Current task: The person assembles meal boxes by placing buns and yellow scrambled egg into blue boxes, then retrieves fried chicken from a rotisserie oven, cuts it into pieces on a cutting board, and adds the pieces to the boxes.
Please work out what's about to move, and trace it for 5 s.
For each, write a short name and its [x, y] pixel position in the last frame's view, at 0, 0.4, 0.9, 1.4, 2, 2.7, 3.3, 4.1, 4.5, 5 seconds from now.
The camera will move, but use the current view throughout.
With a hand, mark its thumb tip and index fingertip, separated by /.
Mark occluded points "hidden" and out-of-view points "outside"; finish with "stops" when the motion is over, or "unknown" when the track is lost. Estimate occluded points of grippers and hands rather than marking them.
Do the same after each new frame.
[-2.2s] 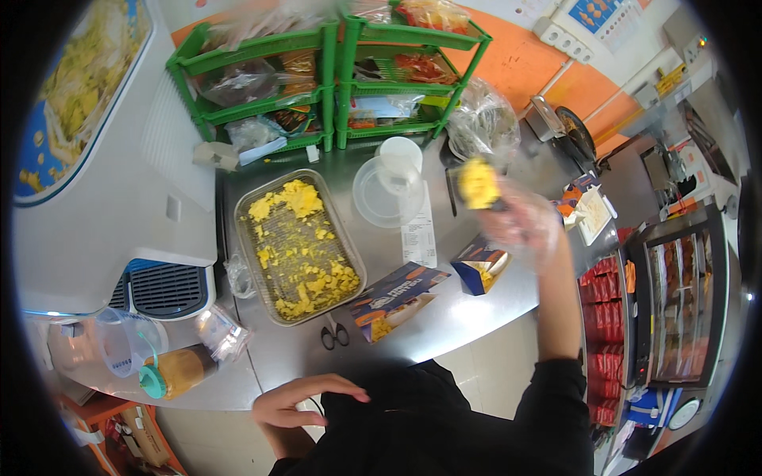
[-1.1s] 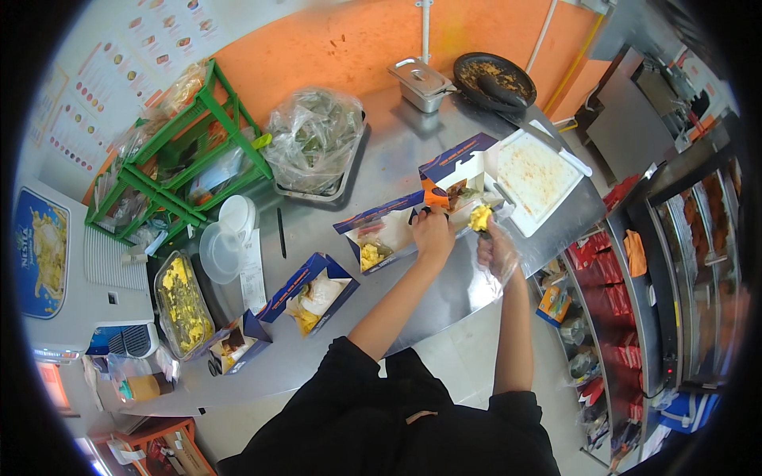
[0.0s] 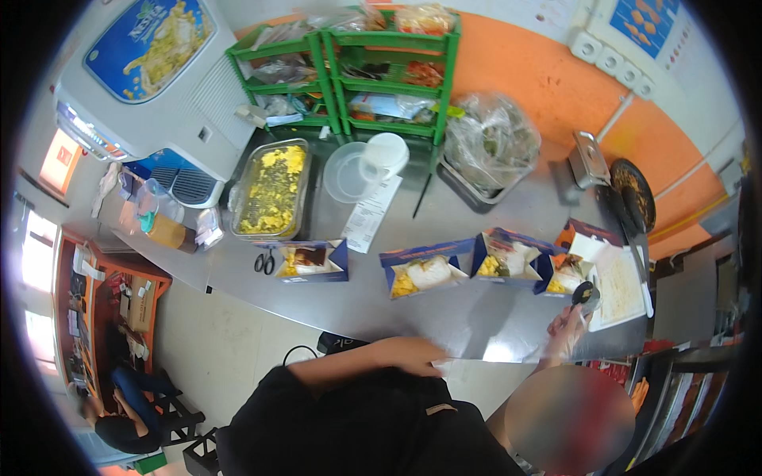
black serving spoon: [582, 294] [293, 236] [298, 262] hidden hidden hidden hidden hidden hidden hidden
fried chicken fillet: hidden hidden hidden hidden hidden hidden hidden [702, 391] [644, 222] [641, 215]
left hand: [443, 371]/[446, 357] [292, 313]/[297, 303] [235, 328]/[274, 344] unknown
right hand: [576, 306]/[582, 303] [295, 256]/[305, 220] [302, 289]/[313, 257] [533, 460]/[537, 452] [662, 437]/[671, 435] unknown

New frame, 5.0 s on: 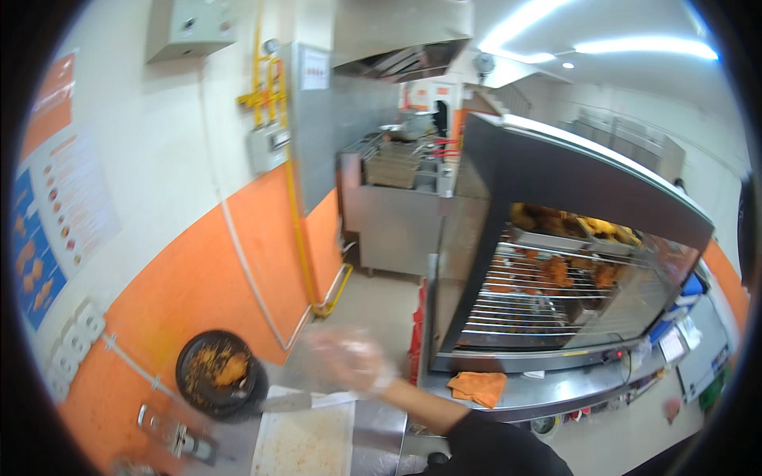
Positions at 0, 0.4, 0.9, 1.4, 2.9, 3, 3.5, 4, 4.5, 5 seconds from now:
fried chicken fillet: hidden hidden hidden [555, 225] [221, 362] [218, 370] [220, 371] stops
fried chicken fillet: hidden hidden hidden hidden hidden hidden hidden hidden [552, 222] [439, 311]
left hand: [371, 463]/[376, 459] [445, 437]/[447, 434] [550, 294]/[548, 262] [550, 288]/[546, 258] outside outside [417, 432]/[419, 427] [476, 425]/[477, 420] [540, 297]/[541, 265] [456, 442]/[459, 425]
right hand: [322, 352]/[310, 344] [547, 220]/[550, 215] [545, 219]/[541, 212] [566, 243]/[559, 232] [228, 374]/[220, 367] [230, 380]/[222, 374] [551, 245]/[550, 247] [527, 224]/[529, 220] [564, 231]/[561, 223] [462, 319]/[455, 302]

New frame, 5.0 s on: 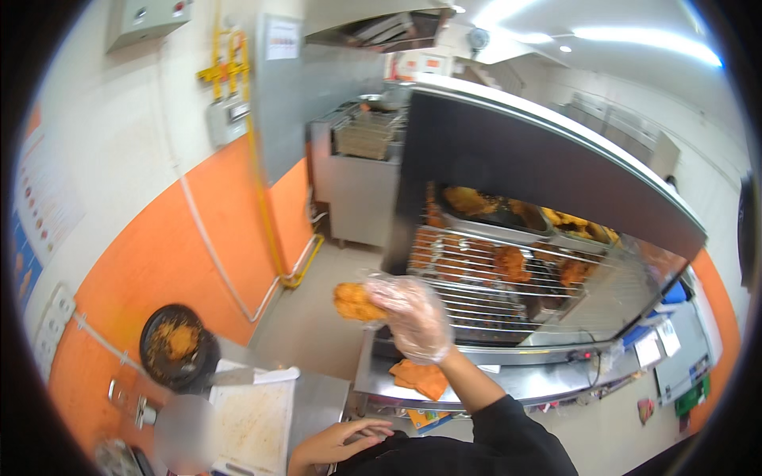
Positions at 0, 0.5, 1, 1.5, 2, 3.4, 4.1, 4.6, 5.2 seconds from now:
sliding glass warmer door: [619, 292] [619, 292] [619, 292] [619, 292] [619, 292] hidden [612, 315] [557, 333] [466, 318]
fried chicken fillet: [357, 301] [177, 333] [187, 339] stops
left hand: [379, 440]/[389, 421] [300, 471]/[303, 461] [320, 425]/[326, 416] [390, 425]/[397, 417] [399, 434]/[407, 424] outside [574, 437]/[577, 393] [549, 459]/[544, 421] outside
right hand: [388, 312]/[372, 294] [186, 337]/[181, 329] [227, 335]/[225, 323] [494, 207]/[503, 204] [467, 173]/[481, 158] [305, 416]/[302, 389] [567, 303]/[580, 292] [504, 304]/[523, 284] [427, 281]/[451, 265]

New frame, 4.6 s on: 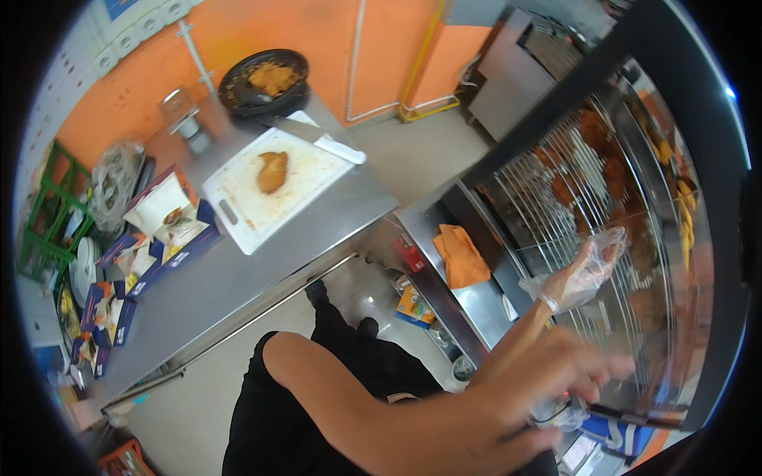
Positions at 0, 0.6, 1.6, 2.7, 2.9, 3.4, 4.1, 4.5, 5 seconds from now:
sliding glass warmer door: [619, 315] [586, 216] hidden hidden hidden hidden hidden hidden hidden
fried chicken fillet: [280, 77] [280, 77] [248, 71] [257, 176] stops
white-handled knife: [319, 139] [319, 139] [319, 139] [322, 133] [315, 123] [302, 177] [301, 181] [291, 175] [299, 177]
left hand: [559, 425]/[605, 361] [258, 267]/[251, 257] [256, 233]/[240, 238] [262, 234]/[247, 239] [243, 232]/[231, 232] [238, 157]/[232, 148] [238, 163]/[225, 154] [233, 155]/[228, 148] [241, 154]/[241, 152]
right hand: [598, 246]/[619, 250] [560, 154]/[583, 168] [263, 80]/[257, 69] [346, 143]/[339, 134] [350, 124]/[352, 125] [327, 171]/[332, 168] [326, 175]/[328, 172] [317, 169]/[321, 169] [328, 170]/[327, 173]

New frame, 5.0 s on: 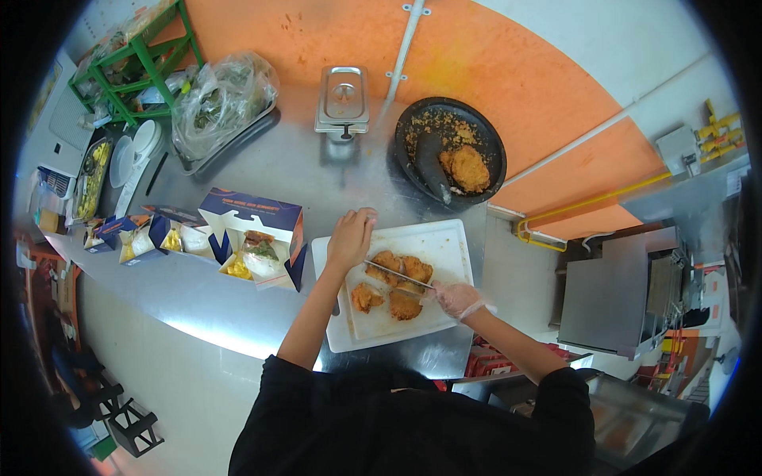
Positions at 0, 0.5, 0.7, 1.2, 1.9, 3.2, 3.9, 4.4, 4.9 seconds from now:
fried chicken fillet: [410, 288] [410, 288] [410, 288] [410, 288] [410, 288] [410, 288] [410, 288] [411, 282] [411, 272]
white-handled knife: [407, 278] [413, 268] [413, 269] [397, 303] [400, 299] [400, 291] [454, 261] [455, 272] [455, 272]
left hand: [373, 220]/[374, 214] [378, 208]/[378, 204] [379, 208]/[377, 203] [357, 230]/[358, 220] [350, 245]/[347, 234] [335, 273]/[337, 254] [330, 335]/[336, 327] [326, 362]/[330, 355] [314, 370]/[317, 362]
right hand: [435, 296]/[432, 294] [439, 284]/[447, 281] [438, 285]/[444, 282] [428, 318]/[431, 314] [430, 310]/[430, 306] [439, 301]/[441, 301] [442, 308]/[459, 288] [421, 306]/[427, 284] [421, 288]/[426, 280]

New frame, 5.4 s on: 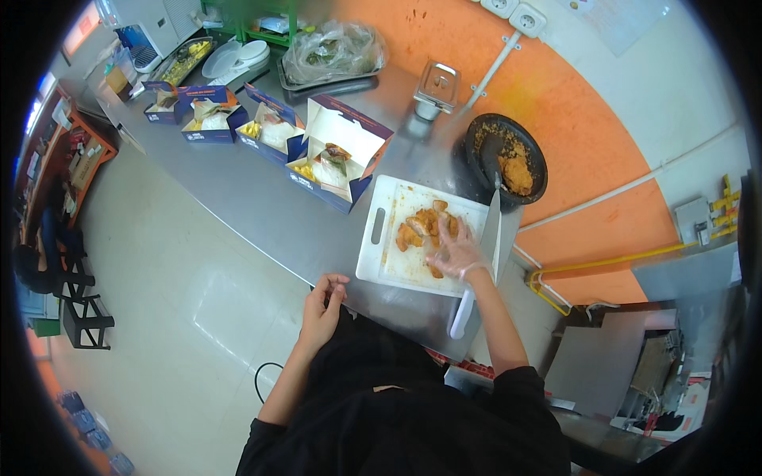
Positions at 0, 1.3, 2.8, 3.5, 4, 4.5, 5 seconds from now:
fried chicken fillet: [442, 240] [469, 258] [366, 173] [352, 179] stops
left hand: [339, 285]/[345, 281] [284, 188]/[290, 188] [325, 154]/[323, 151] [333, 173]/[341, 159] [328, 155]/[335, 145] [333, 164]/[341, 159] [312, 171]/[318, 157]
right hand: [433, 257]/[444, 217] [459, 259]/[480, 250] [355, 183]/[383, 169] [431, 206]/[440, 207] [397, 250]/[407, 221] [406, 239]/[416, 219] [420, 228]/[421, 217]

